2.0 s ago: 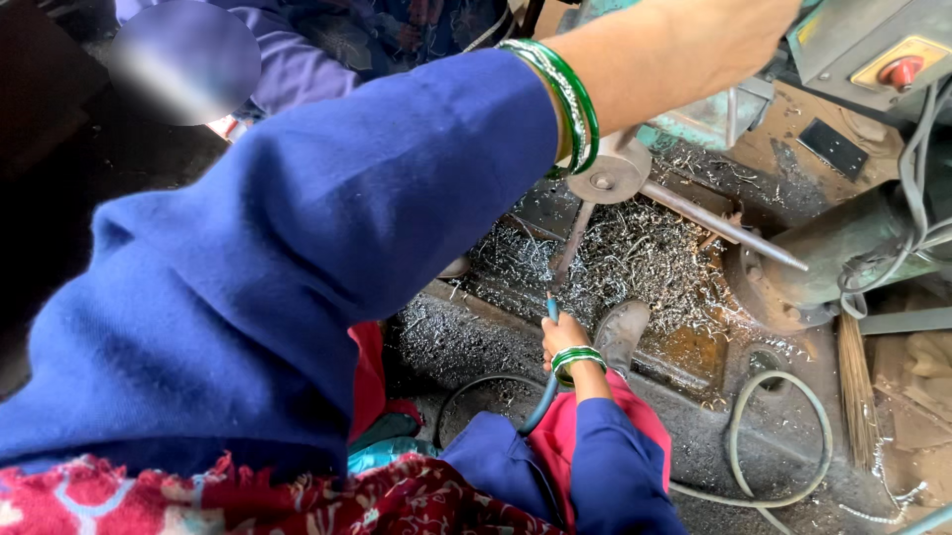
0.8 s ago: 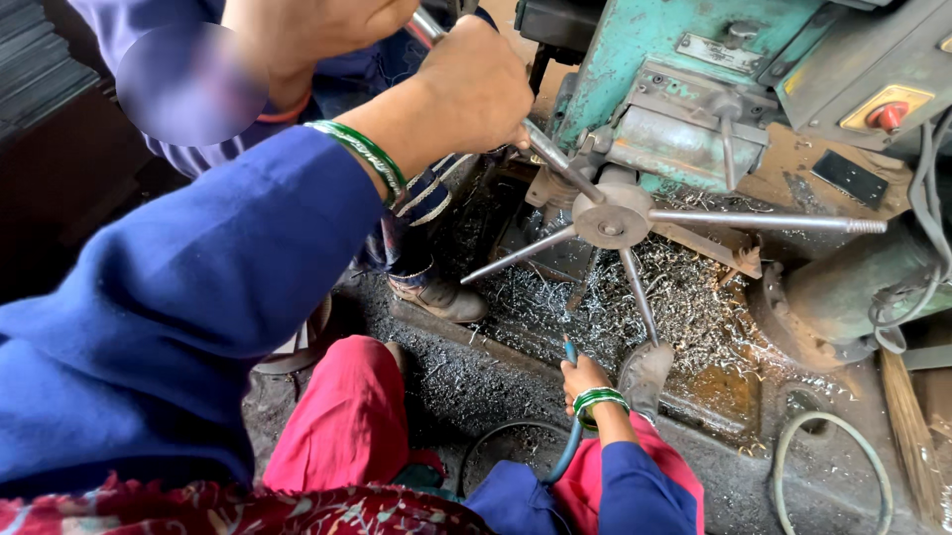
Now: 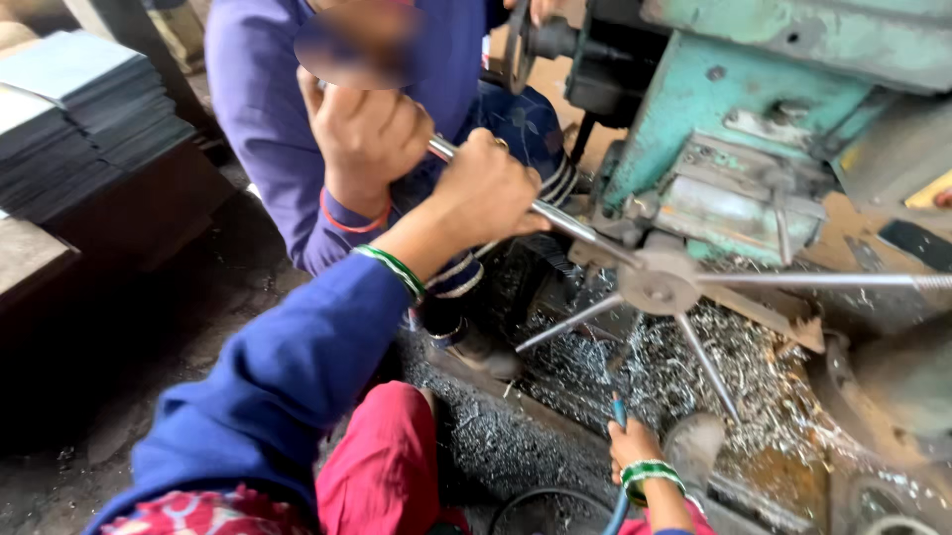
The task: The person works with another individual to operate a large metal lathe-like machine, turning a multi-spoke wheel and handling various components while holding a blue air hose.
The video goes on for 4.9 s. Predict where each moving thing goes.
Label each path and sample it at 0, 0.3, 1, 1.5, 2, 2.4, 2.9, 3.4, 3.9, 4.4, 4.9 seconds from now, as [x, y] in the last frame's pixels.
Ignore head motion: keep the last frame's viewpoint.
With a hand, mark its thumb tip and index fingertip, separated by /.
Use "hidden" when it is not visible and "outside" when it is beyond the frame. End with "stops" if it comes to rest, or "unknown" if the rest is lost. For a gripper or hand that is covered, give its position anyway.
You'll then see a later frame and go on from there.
metal spoked wheel with long handle: [657, 287] [656, 290] [639, 285] [631, 278] [627, 277] [628, 278] [629, 281] [629, 281] [630, 282] [634, 281] [668, 292]
blue air hose: [623, 479] [622, 423] [615, 418] [616, 411] [615, 410] [615, 410] [613, 410] [611, 410] [611, 411] [609, 411] [606, 500]
left hand: [546, 231]/[504, 196] [546, 238]/[509, 202] [542, 234]/[505, 204] [535, 242]/[500, 204] [532, 242]/[498, 204] [533, 243]/[497, 208] [534, 243]/[497, 207] [534, 243]/[497, 208] [532, 244]/[495, 209] [534, 244]/[500, 207] [568, 248]/[530, 213]
right hand: [609, 421]/[612, 434] [610, 419]/[612, 428] [604, 412]/[603, 425] [602, 412]/[599, 420] [605, 411]/[597, 413] [609, 410]/[597, 414] [607, 409]/[594, 415] [606, 407]/[590, 414] [604, 409]/[591, 414] [601, 407]/[589, 412] [611, 446]/[596, 446]

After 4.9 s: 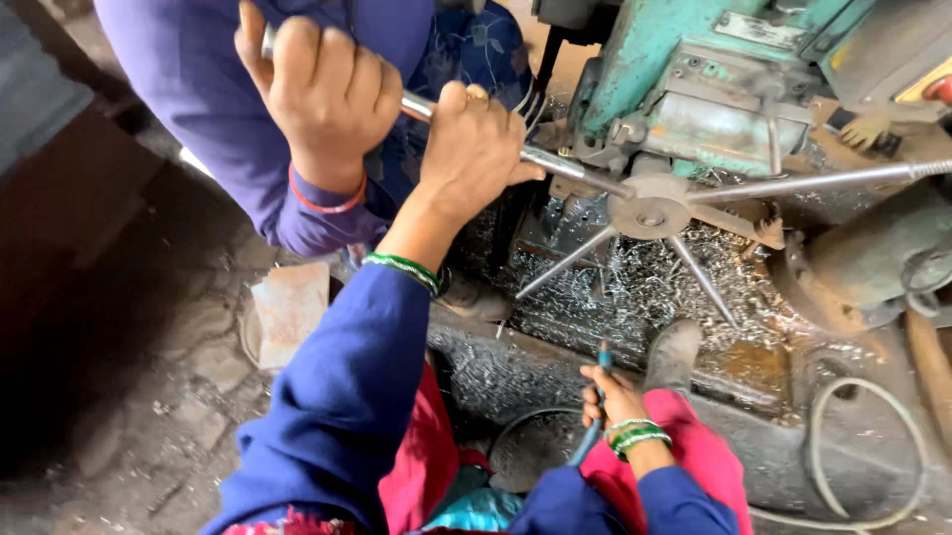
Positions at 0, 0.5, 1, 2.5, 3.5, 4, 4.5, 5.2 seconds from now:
metal spoked wheel with long handle: [650, 211] [658, 211] [663, 210] [643, 211] [632, 213] stops
blue air hose: [598, 416] [569, 412] [562, 400] [573, 375] [570, 389] [576, 394] [577, 394] [574, 402]
left hand: [539, 177]/[492, 142] [531, 178]/[485, 147] [529, 179]/[479, 148] [520, 181]/[473, 151] [516, 173]/[474, 144] [515, 173]/[475, 147] [517, 171]/[477, 142] [516, 171]/[477, 139]
right hand: [597, 366]/[583, 368] [565, 364]/[555, 369] [560, 348]/[553, 356] [562, 348]/[562, 355] [561, 345]/[563, 356] [564, 346]/[565, 356] [565, 344]/[567, 354] [567, 353]/[567, 367]

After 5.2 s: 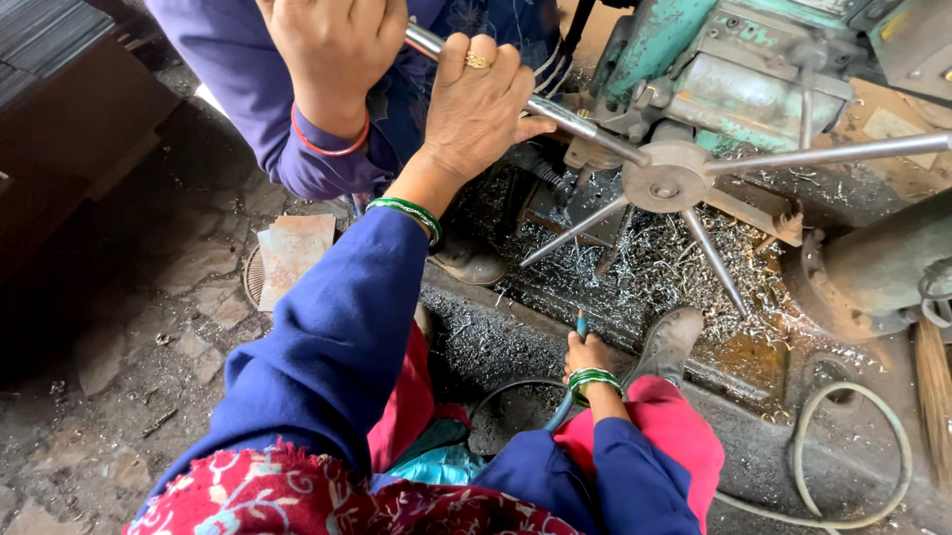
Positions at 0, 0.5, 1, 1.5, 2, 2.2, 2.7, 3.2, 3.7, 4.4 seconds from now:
metal spoked wheel with long handle: [665, 181] [660, 173] [665, 165] [656, 174] [664, 174] [670, 169] [673, 165] [673, 184] [682, 208] [681, 194]
blue air hose: [573, 382] [574, 378] [576, 364] [579, 344] [567, 337] [572, 349] [573, 345] [574, 370] [579, 321] [540, 386]
left hand: [547, 129]/[510, 88] [534, 123]/[498, 87] [540, 105]/[501, 58] [540, 110]/[511, 61] [549, 117]/[509, 72] [534, 114]/[502, 78] [527, 122]/[506, 88] [516, 131]/[512, 86] [508, 131]/[497, 90] [487, 142]/[504, 98]
right hand: [572, 332]/[570, 346] [569, 326]/[570, 343] [573, 319]/[572, 331] [570, 311]/[564, 321] [559, 306]/[558, 316] [570, 306]/[569, 318] [565, 302]/[566, 313] [573, 324]/[576, 334] [564, 288]/[561, 297] [560, 325]/[547, 333]

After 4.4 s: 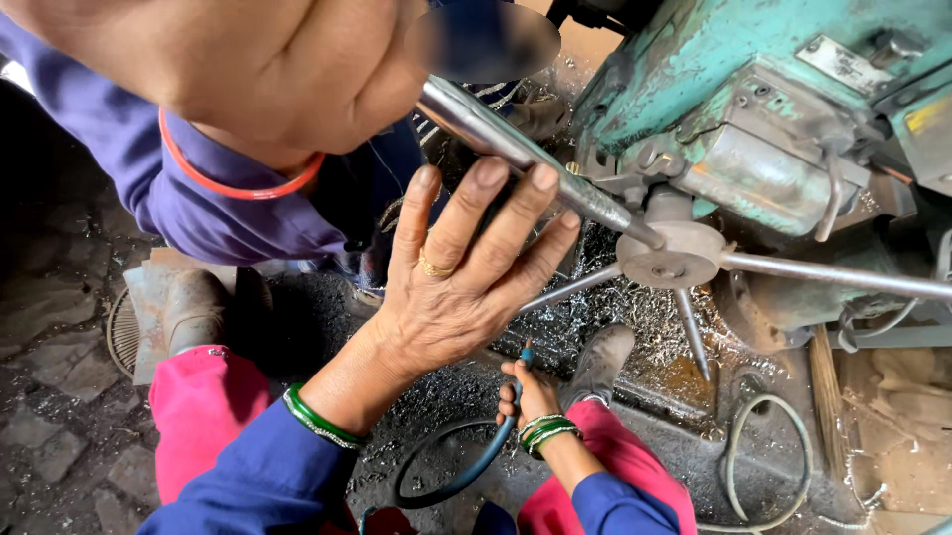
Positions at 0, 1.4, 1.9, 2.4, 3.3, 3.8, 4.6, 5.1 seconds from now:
metal spoked wheel with long handle: [671, 260] [666, 265] [666, 265] [666, 265] [699, 289] [698, 289] [699, 294] [689, 281]
blue air hose: [503, 428] [487, 377] [481, 395] [460, 411] [464, 396] [466, 406] stops
left hand: [533, 247]/[567, 206] [488, 393]/[482, 391] [485, 411]/[476, 389] [511, 372]/[504, 358] [536, 247]/[555, 205] [516, 248]/[544, 217] [546, 249]/[549, 212] [533, 230]/[532, 201]
right hand: [520, 363]/[505, 369] [483, 355]/[484, 362] [483, 356]/[477, 359] [452, 373]/[456, 360] [477, 353]/[478, 353] [479, 361]/[477, 360] stops

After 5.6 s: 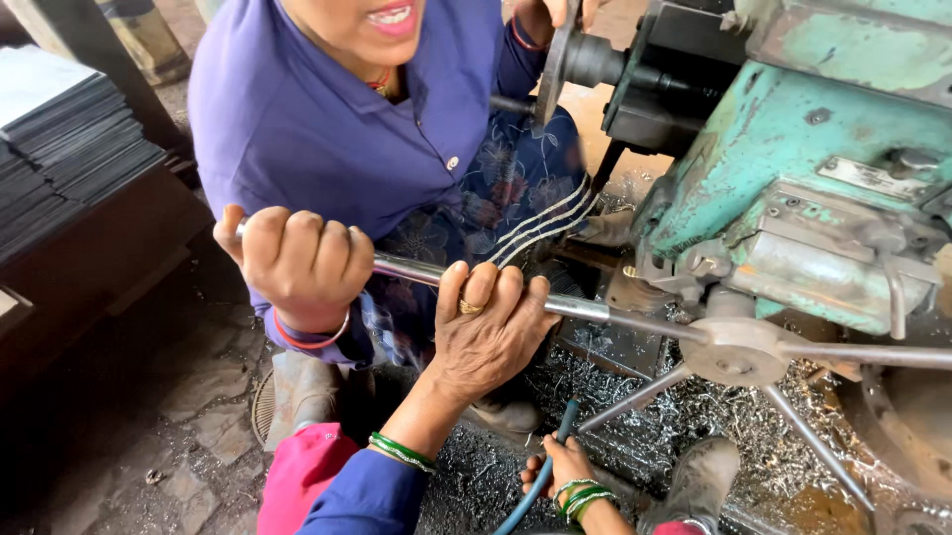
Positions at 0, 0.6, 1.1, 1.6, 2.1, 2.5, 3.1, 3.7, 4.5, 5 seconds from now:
blue air hose: [543, 473] [544, 472] [537, 488] [530, 490] [530, 490] [527, 491] [527, 491] [536, 485] stops

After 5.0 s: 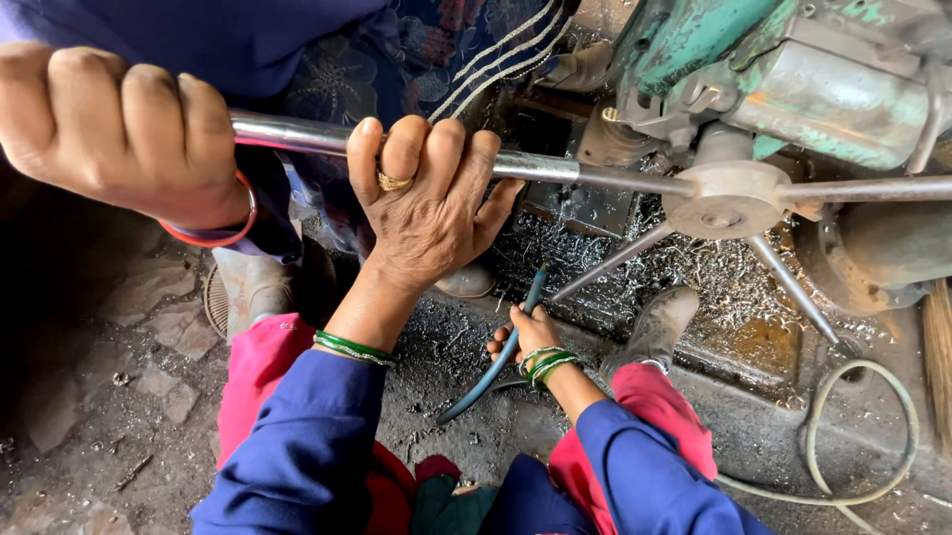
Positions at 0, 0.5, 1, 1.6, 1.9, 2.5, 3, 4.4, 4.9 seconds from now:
metal spoked wheel with long handle: [724, 207] [719, 198] [717, 199] [709, 204] stops
left hand: [508, 181]/[481, 141] [506, 177]/[477, 137] [505, 178]/[476, 142] [508, 175]/[486, 137] [505, 177]/[497, 124] [507, 177]/[508, 135] [517, 184]/[496, 137] [530, 175]/[490, 146] [529, 174]/[485, 152]
right hand: [515, 306]/[516, 312] [513, 310]/[513, 315] [512, 310]/[512, 316] [511, 309]/[512, 315] [511, 307]/[512, 313] [510, 305]/[512, 310] [511, 304]/[512, 309] [518, 299]/[521, 295] [524, 291]/[534, 276]

